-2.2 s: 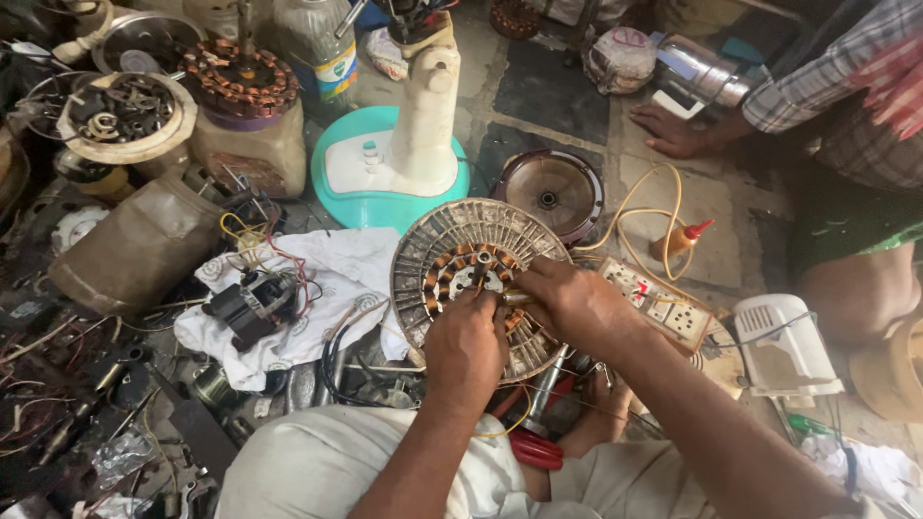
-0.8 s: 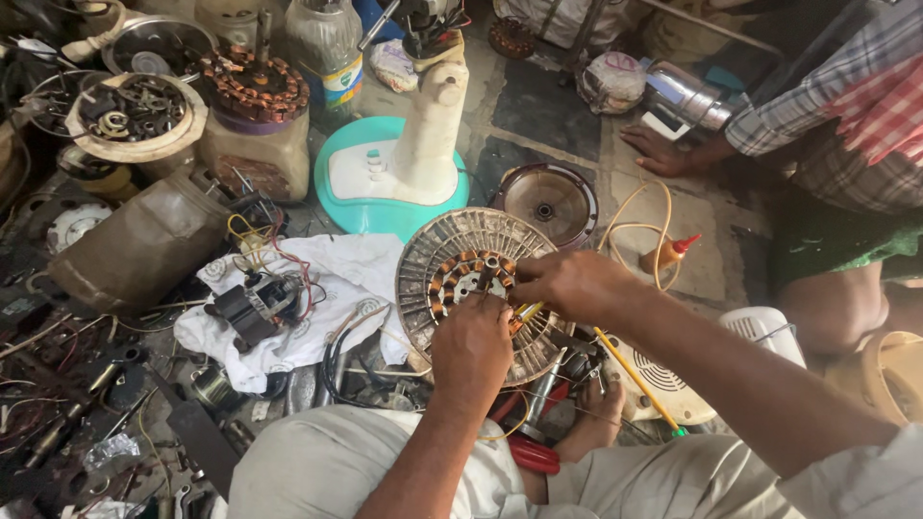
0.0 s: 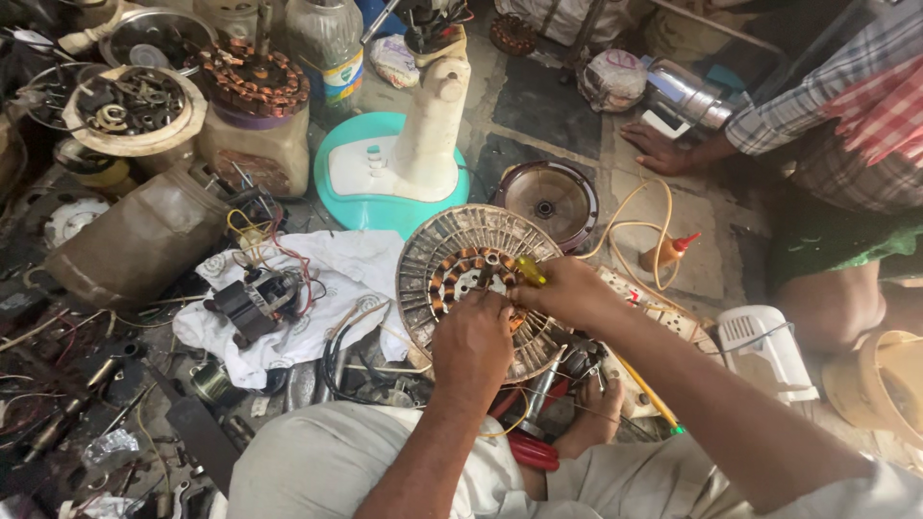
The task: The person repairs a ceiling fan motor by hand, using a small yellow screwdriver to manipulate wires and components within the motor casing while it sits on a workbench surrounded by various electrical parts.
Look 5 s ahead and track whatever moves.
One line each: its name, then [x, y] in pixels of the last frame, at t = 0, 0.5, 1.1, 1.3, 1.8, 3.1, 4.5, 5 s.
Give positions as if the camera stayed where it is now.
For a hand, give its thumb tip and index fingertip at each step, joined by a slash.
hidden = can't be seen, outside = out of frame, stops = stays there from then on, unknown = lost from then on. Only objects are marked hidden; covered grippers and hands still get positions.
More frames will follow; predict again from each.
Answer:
small yellow screwdriver: [528, 272] [523, 311] [518, 288] [525, 275] [525, 315] [553, 282] [531, 304] [508, 291]
left hand: [507, 311]/[496, 306] [505, 306]/[498, 309] [506, 310]/[496, 305] [505, 310]/[496, 307] [500, 308]/[493, 312] [502, 309]/[497, 303] [470, 309]/[471, 293] [473, 310]/[463, 292]
right hand: [522, 300]/[537, 302] [549, 295]/[510, 292] [516, 308]/[518, 288] [522, 298]/[532, 283] [549, 299]/[506, 296] [535, 305]/[540, 286] [520, 310]/[520, 282] [505, 304]/[508, 282]

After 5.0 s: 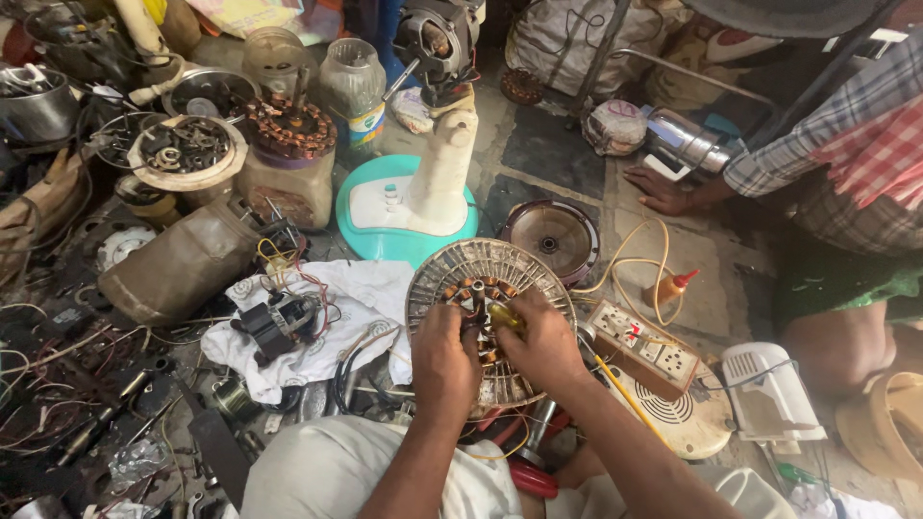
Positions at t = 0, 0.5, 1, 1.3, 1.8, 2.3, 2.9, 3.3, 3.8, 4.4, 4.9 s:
small yellow screwdriver: [505, 316] [507, 306] [499, 310] [502, 305] [504, 302] [504, 303] [503, 308] [505, 310] [503, 311] [718, 351] hidden
copper-wound fan stator: [480, 317] [472, 316] [470, 317] [468, 318] [469, 320] [470, 321] [471, 322] [471, 320] [475, 319] [487, 324] [488, 344]
left hand: [471, 332]/[462, 314] [471, 328]/[469, 317] [474, 329]/[465, 316] [480, 333]/[469, 321] [476, 332]/[468, 322] [475, 331]/[468, 323] [472, 333]/[469, 317] [469, 333]/[468, 323] [465, 338]/[472, 320] [465, 333]/[463, 325] [515, 483]/[504, 481]
right hand: [502, 327]/[505, 307] [499, 314]/[511, 310] [494, 324]/[496, 305] [493, 321]/[498, 303] [493, 322]/[495, 313] [494, 323]/[492, 311] [493, 327]/[490, 312] [493, 329]/[486, 313] [500, 329]/[494, 315] [687, 366]/[684, 348] [720, 405]/[714, 392]

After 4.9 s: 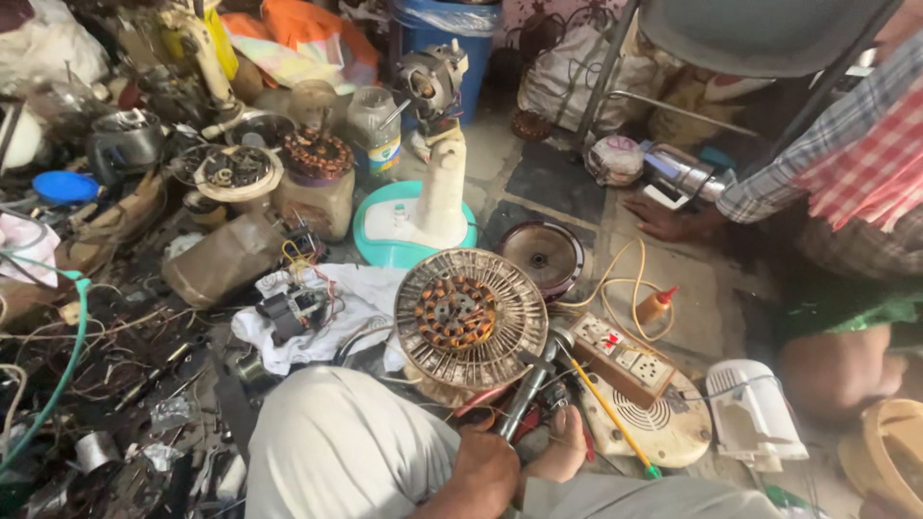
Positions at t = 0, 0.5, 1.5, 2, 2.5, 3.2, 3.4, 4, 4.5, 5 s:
small yellow screwdriver: hidden hidden [488, 316] [490, 313] [490, 317] [488, 322] [492, 321] [505, 325] [502, 326] [554, 300]
copper-wound fan stator: [457, 311] [457, 311] [465, 294] [466, 291] [469, 296] [466, 303] [469, 302] [500, 307] [494, 306] [504, 303]
left hand: [505, 473]/[496, 472] [513, 517]/[488, 484] [452, 334]/[449, 317] [453, 328]/[449, 318] [454, 329]/[451, 319] [451, 334]/[454, 323] [457, 331]/[454, 322] [480, 302]/[471, 303] [479, 301]/[472, 297] [472, 321]/[468, 302]
right hand: [687, 394]/[686, 385] [705, 370]/[708, 362] [483, 324]/[473, 311] [477, 319]/[474, 310] [482, 325]/[476, 313] [482, 328]/[476, 318] [483, 324]/[479, 319] [492, 328]/[491, 317] [492, 333]/[491, 323] [530, 299]/[528, 286]

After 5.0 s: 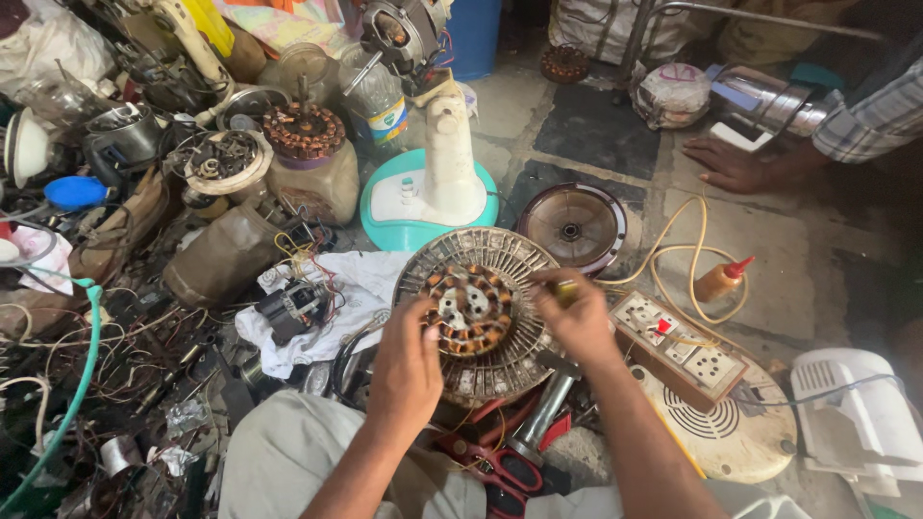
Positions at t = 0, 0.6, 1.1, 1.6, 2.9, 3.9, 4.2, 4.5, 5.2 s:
small yellow screwdriver: [564, 293] [542, 307] stops
test probe with black lead: hidden hidden hidden hidden [287, 314] [348, 372] [419, 369] [379, 341] [388, 340]
test probe with black lead: hidden hidden hidden hidden [293, 320] [357, 376] [463, 373] [522, 339] [478, 346]
left hand: [439, 328]/[435, 305] [418, 336]/[398, 293] [423, 315]/[420, 306] [314, 338]/[313, 321] [275, 335]/[282, 344] [323, 408]/[344, 398] [419, 416]/[422, 398] [359, 375]/[359, 354] [369, 368]/[367, 350]
right hand: [532, 292]/[531, 277] [553, 318]/[568, 273] [438, 318]/[437, 301] [446, 360]/[449, 349] [620, 349]/[621, 315] [559, 331]/[564, 321] [449, 398]/[431, 393] [543, 340]/[518, 340] [501, 357]/[493, 361]

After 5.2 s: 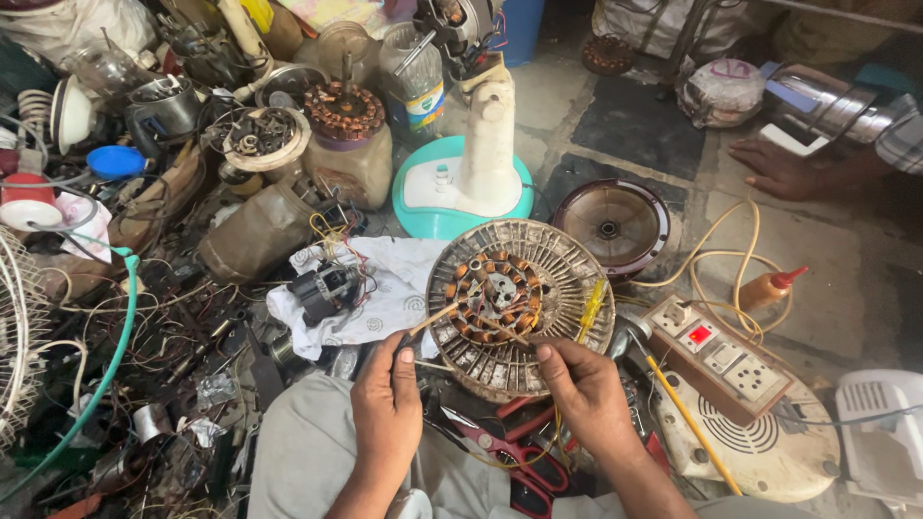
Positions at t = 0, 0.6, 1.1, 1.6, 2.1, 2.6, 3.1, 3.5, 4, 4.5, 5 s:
test probe with black lead: [425, 324] [424, 324] [425, 324] [428, 322] [432, 316] [438, 316] [425, 334] [429, 336] [398, 331] [381, 349] [359, 309]
test probe with black lead: [516, 337] [517, 340] [518, 341] [517, 342] [528, 339] [551, 337] [557, 304] [539, 310] [550, 336] [557, 391] [366, 315]
left hand: [405, 351]/[404, 333] [404, 349]/[405, 330] [405, 350]/[406, 332] [409, 345]/[408, 327] [400, 344]/[399, 324] [395, 340]/[393, 320] [395, 362]/[392, 340] [401, 361]/[398, 340] [380, 364]/[385, 350] [377, 375]/[399, 376] [358, 327]/[373, 324]
right hand: [541, 351]/[531, 355] [539, 354]/[531, 357] [540, 354]/[532, 357] [540, 355]/[531, 358] [539, 353]/[537, 350] [551, 348]/[544, 350] [562, 330]/[550, 318] [540, 335]/[537, 318] [551, 365]/[545, 345] [561, 394]/[558, 373] [679, 315]/[698, 306]

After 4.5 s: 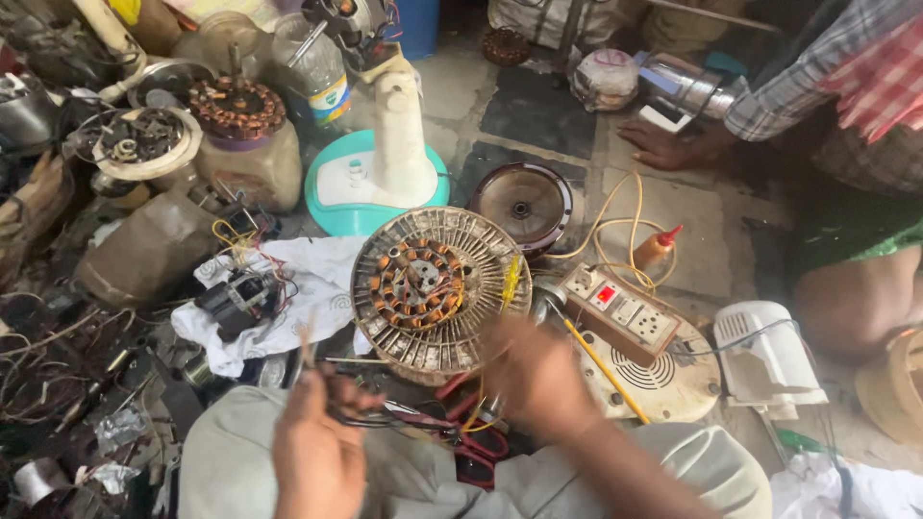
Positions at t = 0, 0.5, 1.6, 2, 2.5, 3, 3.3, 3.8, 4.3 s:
test probe with black lead: [307, 353] [278, 316] [234, 286] [276, 293] [290, 295] stops
test probe with black lead: [487, 363] [286, 321] [251, 291] [287, 295] [313, 290] stops
spool of white thread: outside outside outside outside outside outside [128, 389] hidden hidden
left hand: [305, 376]/[330, 373] [278, 332]/[294, 327] [238, 299]/[220, 290] [264, 307]/[252, 269] [140, 446]/[145, 440] outside [168, 446]/[174, 353] [198, 377]/[180, 351] [196, 386]/[181, 358]
right hand: [490, 361]/[485, 342] [585, 280]/[600, 270] [553, 338]/[557, 337] [510, 412]/[514, 403] [489, 392]/[494, 376] [445, 404]/[441, 389] outside/[201, 364] unknown

